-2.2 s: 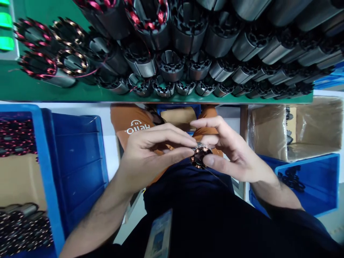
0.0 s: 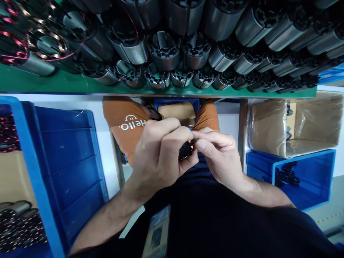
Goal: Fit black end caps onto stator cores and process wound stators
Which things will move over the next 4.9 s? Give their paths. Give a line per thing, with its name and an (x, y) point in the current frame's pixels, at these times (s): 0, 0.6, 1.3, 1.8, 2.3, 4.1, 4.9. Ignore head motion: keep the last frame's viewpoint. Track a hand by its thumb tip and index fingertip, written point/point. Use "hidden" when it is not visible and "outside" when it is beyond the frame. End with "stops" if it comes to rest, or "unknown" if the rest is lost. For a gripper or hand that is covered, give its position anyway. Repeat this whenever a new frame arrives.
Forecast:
copper-wound stator: (186, 149) (189, 156) (202, 168) (201, 156) (207, 153) outside outside
left hand: (199, 147)/(192, 139) (191, 136)/(200, 152) (207, 177)/(210, 163) (203, 162)/(210, 150) unknown
right hand: (190, 147)/(191, 136) (203, 158)/(203, 156) (226, 168)/(222, 161) (216, 162)/(233, 171) (218, 168)/(224, 169) unknown

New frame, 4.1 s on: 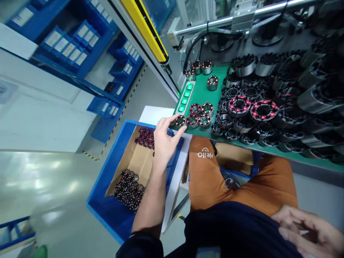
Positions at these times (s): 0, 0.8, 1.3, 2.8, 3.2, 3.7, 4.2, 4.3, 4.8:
copper-wound stator: (213, 83) (204, 66) (293, 216) (288, 198) (282, 196) (270, 197) (260, 186) (264, 187) (261, 190)
left hand: (185, 127)/(179, 115) (213, 81)/(206, 79) (274, 220)/(308, 200) (261, 179)/(262, 183) (254, 178)/(253, 183) (274, 212)/(277, 172) (275, 195)/(263, 176) (275, 191)/(264, 176) (281, 198)/(265, 189)

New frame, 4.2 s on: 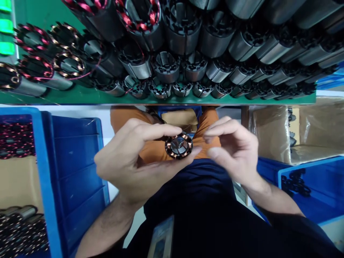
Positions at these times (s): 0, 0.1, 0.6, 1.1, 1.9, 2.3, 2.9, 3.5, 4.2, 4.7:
copper-wound stator: (178, 145) (181, 144) (179, 149) (182, 162) (195, 164) (198, 165) (202, 161) (203, 158) (184, 157) (164, 152)
left hand: (193, 147)/(181, 132) (193, 144)/(180, 131) (199, 148)/(183, 146) (195, 154)/(195, 149) (199, 168)/(206, 159) (200, 169)/(205, 157) (206, 165)/(210, 152) (204, 162)/(209, 147) (183, 160)/(188, 159) unknown
right hand: (203, 144)/(205, 132) (191, 155)/(194, 141) (193, 145)/(193, 134) (191, 162)/(196, 156) (226, 166)/(226, 163) (208, 172)/(227, 176) (213, 175)/(235, 172) (222, 164)/(238, 166) unknown

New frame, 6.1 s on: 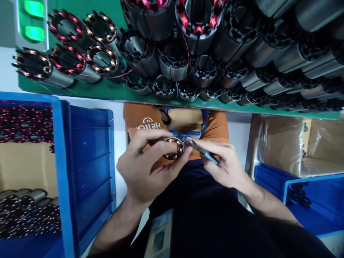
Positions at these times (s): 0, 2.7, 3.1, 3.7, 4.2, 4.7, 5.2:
copper-wound stator: (41, 68) (41, 68) (40, 66) (153, 156) (173, 165) (167, 155) (185, 143)
copper-wound stator: (173, 148) (12, 213) hidden hidden hidden hidden hidden
blue-handled wire cutters: (202, 150) (190, 142) (191, 146) (200, 163) (204, 169) (207, 154) (203, 158)
left hand: (188, 146)/(176, 150) (28, 202)/(21, 205) (30, 86)/(24, 67) (171, 158)/(161, 166) (192, 167)/(178, 172) (184, 161)/(173, 163) (193, 147)/(189, 149)
right hand: (204, 160)/(183, 140) (192, 149)/(186, 136) (196, 154)/(187, 138) (200, 167)/(183, 151) (204, 174)/(187, 154) (205, 162)/(189, 145) (201, 157)/(193, 139)

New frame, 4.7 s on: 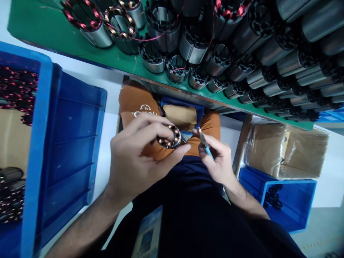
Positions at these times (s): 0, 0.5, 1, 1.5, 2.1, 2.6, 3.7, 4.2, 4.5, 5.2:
copper-wound stator: (169, 136) (188, 128) (187, 123) outside (12, 187) hidden hidden hidden hidden hidden
red-wound stator: (88, 20) (88, 20) (88, 20) (88, 20) (88, 20) (86, 20) (173, 137) (174, 131) (183, 122) (188, 124)
blue-handled wire cutters: (205, 143) (203, 145) (205, 138) (195, 128) (191, 128) (201, 127) (202, 149) (207, 141) (203, 141) (203, 139)
left hand: (185, 143)/(175, 143) (197, 130)/(194, 130) (193, 119)/(189, 124) outside (5, 183)/outside (89, 32)/(83, 12) (186, 142)/(181, 142) (192, 138)/(179, 135) (192, 122)/(178, 128) (197, 123)/(187, 128)
right hand: (201, 152)/(189, 134) (199, 145)/(196, 125) (198, 141)/(193, 121) (190, 135)/(200, 114) (188, 136)/(195, 117) (200, 138)/(201, 116) (199, 160)/(187, 132) (202, 150)/(191, 128) (202, 145)/(197, 121) (197, 140)/(195, 123)

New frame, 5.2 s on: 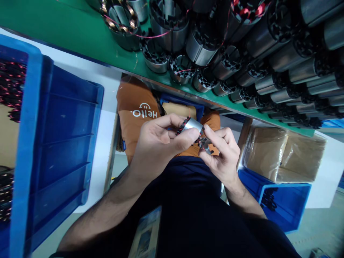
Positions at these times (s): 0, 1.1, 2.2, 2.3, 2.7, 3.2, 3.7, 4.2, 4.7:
red-wound stator: (191, 130) outside hidden hidden hidden hidden hidden hidden hidden
red-wound stator: outside outside (166, 124) (177, 131) (188, 141) (177, 134) (189, 125) (193, 128) outside
blue-handled wire cutters: (205, 145) (194, 135) (207, 149) (208, 152) (211, 151) (211, 142) (204, 143) (208, 143) (196, 126)
left hand: (201, 130)/(190, 134) outside (185, 135)/(176, 134) (197, 139)/(185, 139) (199, 151)/(206, 149) (195, 148)/(187, 143) (202, 126)/(199, 126) (206, 130)/(202, 132) (15, 121)/(11, 113)
right hand: (199, 145)/(198, 127) (193, 144)/(192, 127) (203, 154)/(193, 138) (202, 157)/(192, 137) (203, 159)/(195, 137) (205, 151)/(193, 135) (198, 145)/(197, 124) (200, 144)/(201, 123) (194, 136)/(200, 114)

